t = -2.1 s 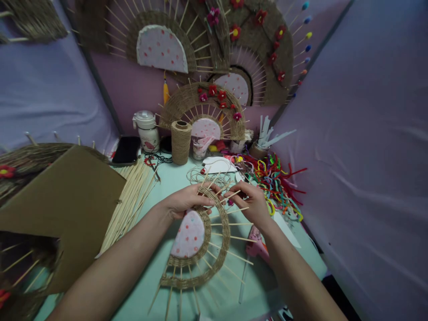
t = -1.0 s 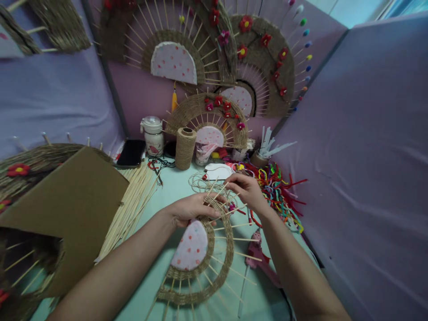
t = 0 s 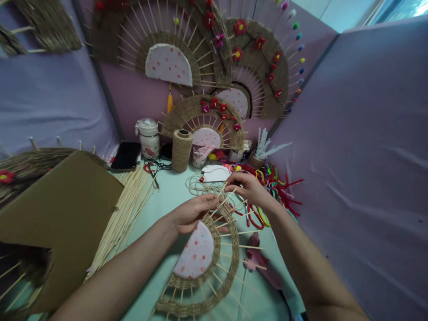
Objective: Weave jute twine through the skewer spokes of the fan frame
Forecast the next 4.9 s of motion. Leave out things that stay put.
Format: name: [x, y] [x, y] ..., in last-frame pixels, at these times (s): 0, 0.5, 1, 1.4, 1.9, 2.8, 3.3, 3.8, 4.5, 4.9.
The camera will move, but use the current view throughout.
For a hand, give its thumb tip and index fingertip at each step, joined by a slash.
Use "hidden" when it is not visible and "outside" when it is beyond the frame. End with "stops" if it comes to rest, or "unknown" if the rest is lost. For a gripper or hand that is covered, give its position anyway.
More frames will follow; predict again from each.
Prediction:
semicircular skewer fan frame with dotted center: [209, 259] [208, 260] [211, 269] [213, 266] [210, 258] [208, 252] [200, 248] [198, 246] [202, 240] [204, 239]
loose strand of jute twine: [209, 187] [211, 187] [210, 190] [208, 190] [217, 189] [223, 189] [217, 189] [222, 190] stops
left hand: [220, 201]/[224, 203] [220, 201]/[224, 206] [228, 209]/[231, 217] [234, 206]/[232, 223] [225, 204]/[221, 199] [221, 198]/[218, 198] [219, 200]/[221, 198] [216, 196]/[218, 195] [210, 186]/[213, 187] [211, 198]/[216, 191]
right hand: [225, 187]/[227, 189] [228, 181]/[230, 182] [215, 193]/[219, 191] [216, 199]/[220, 198] [227, 201]/[231, 201] [250, 188]/[242, 197] [250, 189]/[231, 203] [244, 188]/[235, 194] [250, 193]/[230, 206] [226, 197]/[227, 206]

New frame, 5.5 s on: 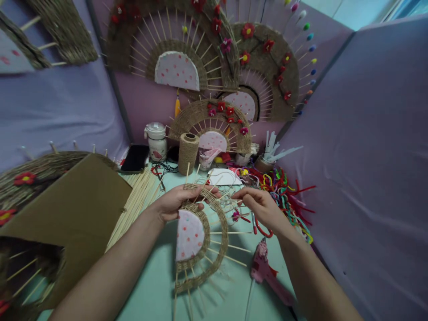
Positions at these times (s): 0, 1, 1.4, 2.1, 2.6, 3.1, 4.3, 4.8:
semicircular skewer fan frame with dotted center: [202, 239] [209, 225] [210, 220] [203, 211] [201, 206] [206, 194] [202, 190] [199, 186]
left hand: [205, 190]/[214, 191] [196, 181]/[211, 178] [197, 192]/[213, 182] [190, 188]/[203, 173] [185, 184]/[200, 165] [188, 180]/[197, 177] [194, 187]/[206, 170] [189, 184]/[201, 165]
right hand: [240, 195]/[233, 199] [236, 190]/[233, 200] [237, 184]/[235, 193] [248, 185]/[241, 189] [251, 186]/[238, 193] [236, 185]/[236, 192] [244, 191]/[236, 194] [256, 195]/[238, 197]

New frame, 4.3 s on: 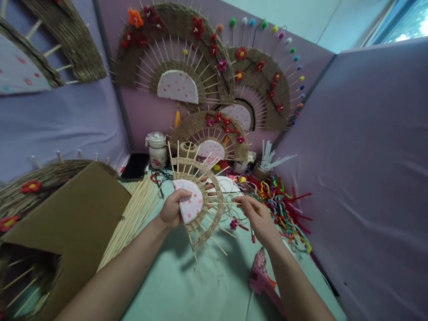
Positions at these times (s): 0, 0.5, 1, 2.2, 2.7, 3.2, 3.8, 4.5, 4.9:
semicircular skewer fan frame with dotted center: [200, 197] [197, 194] [197, 186] [181, 175] [182, 179] [183, 180] [178, 178] [166, 178] [170, 176]
loose strand of jute twine: [229, 208] [228, 210] [226, 212] [223, 210] [221, 211] [221, 210] [222, 212] [219, 211] [218, 209]
left hand: [192, 195]/[205, 177] [187, 191]/[199, 173] [196, 199]/[207, 180] [187, 196]/[204, 191] [190, 190]/[200, 181] [191, 189]/[205, 181] [189, 189]/[202, 181] [179, 186]/[187, 177] [194, 187]/[197, 178]
right hand: [241, 199]/[233, 202] [252, 202]/[235, 205] [236, 199]/[228, 201] [248, 207]/[236, 209] [231, 211]/[221, 214] [227, 211]/[217, 214] [229, 221]/[222, 216] [219, 228]/[211, 222] [221, 215]/[216, 226]

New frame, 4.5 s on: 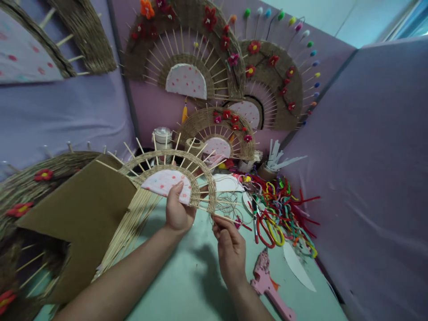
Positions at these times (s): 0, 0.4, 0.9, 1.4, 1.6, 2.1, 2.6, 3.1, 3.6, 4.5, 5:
semicircular skewer fan frame with dotted center: [172, 173] [176, 170] [176, 170] [176, 166] [185, 165] [195, 174] [198, 177] [202, 179] [199, 173] [213, 187] [215, 186]
loose strand of jute twine: [224, 209] [223, 207] [224, 206] [224, 205] [226, 209] [230, 209] [231, 209] [234, 208] [232, 207] [241, 211] [240, 212]
left hand: [185, 181]/[193, 173] [200, 183]/[203, 174] [211, 187]/[211, 177] [209, 185]/[213, 182] [212, 189]/[216, 186] [220, 199]/[224, 187] [221, 202]/[225, 194] [222, 211]/[228, 201] [217, 204]/[222, 198] [227, 216]/[234, 215] [223, 219]/[233, 211]
right hand: [224, 226]/[215, 219] [226, 213]/[220, 223] [222, 215]/[213, 213] [218, 219]/[214, 215] [232, 211]/[229, 211] [231, 210]/[227, 213] [232, 211]/[228, 215] [234, 214]/[233, 217] [234, 215]/[234, 215] [243, 212]/[240, 213] [242, 212]/[241, 215]

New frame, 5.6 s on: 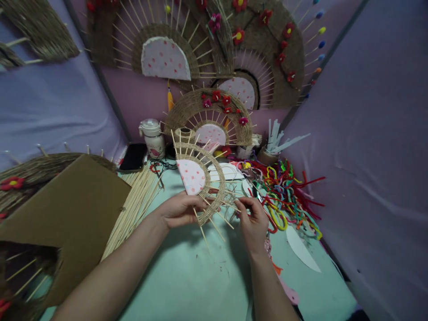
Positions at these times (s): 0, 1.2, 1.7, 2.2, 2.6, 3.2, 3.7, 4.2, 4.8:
semicircular skewer fan frame with dotted center: [201, 173] [202, 172] [192, 167] [193, 164] [179, 161] [123, 147] [164, 159] [171, 157] [174, 159]
loose strand of jute twine: [230, 199] [229, 199] [230, 210] [230, 210] [230, 210] [214, 185] [221, 189] [213, 194] [218, 187]
pink hot glue gun: [274, 264] [274, 264] [268, 266] [301, 256] stops
left hand: [207, 209]/[217, 193] [206, 206]/[219, 185] [198, 200]/[209, 177] [195, 202]/[205, 172] [183, 200]/[202, 173] [131, 200]/[156, 148] [165, 202]/[187, 165] [173, 201]/[193, 169] [172, 196]/[191, 172]
right hand: [238, 203]/[238, 203] [235, 204]/[229, 201] [271, 277]/[274, 265] [299, 263]/[308, 268] [217, 217]/[229, 191] [250, 130]/[245, 136] [235, 193]/[230, 174] [211, 172]/[211, 178] [224, 161]/[225, 166]

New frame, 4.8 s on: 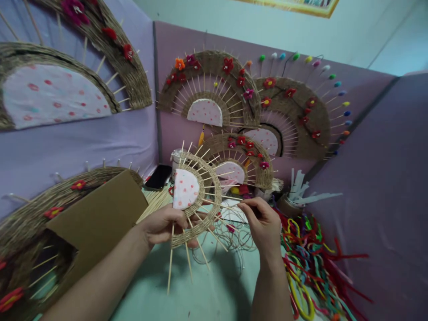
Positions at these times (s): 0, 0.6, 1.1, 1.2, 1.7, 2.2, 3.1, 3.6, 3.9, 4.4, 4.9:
semicircular skewer fan frame with dotted center: [197, 192] [201, 199] [204, 204] [204, 205] [202, 202] [204, 208] [216, 222] [214, 221] [203, 224] [198, 229] [195, 230]
loose strand of jute twine: [231, 232] [236, 237] [237, 239] [237, 238] [236, 239] [241, 240] [245, 238] [244, 243] [240, 246] [236, 246] [238, 242]
left hand: [186, 228]/[209, 208] [179, 242]/[210, 222] [183, 249]/[216, 224] [181, 246]/[214, 226] [174, 233]/[208, 215] [174, 243]/[212, 222] [187, 255]/[223, 243] [191, 230]/[216, 235] [193, 207]/[198, 209] [196, 212]/[196, 218] [196, 212]/[194, 218]
right hand: [242, 205]/[242, 209] [252, 212]/[251, 216] [241, 204]/[240, 205] [243, 204]/[242, 205] [251, 209]/[250, 210] [258, 213]/[254, 215] [252, 214]/[254, 211] [247, 208]/[246, 204] [237, 210]/[235, 207] [234, 209]/[236, 213] [239, 208]/[240, 212]

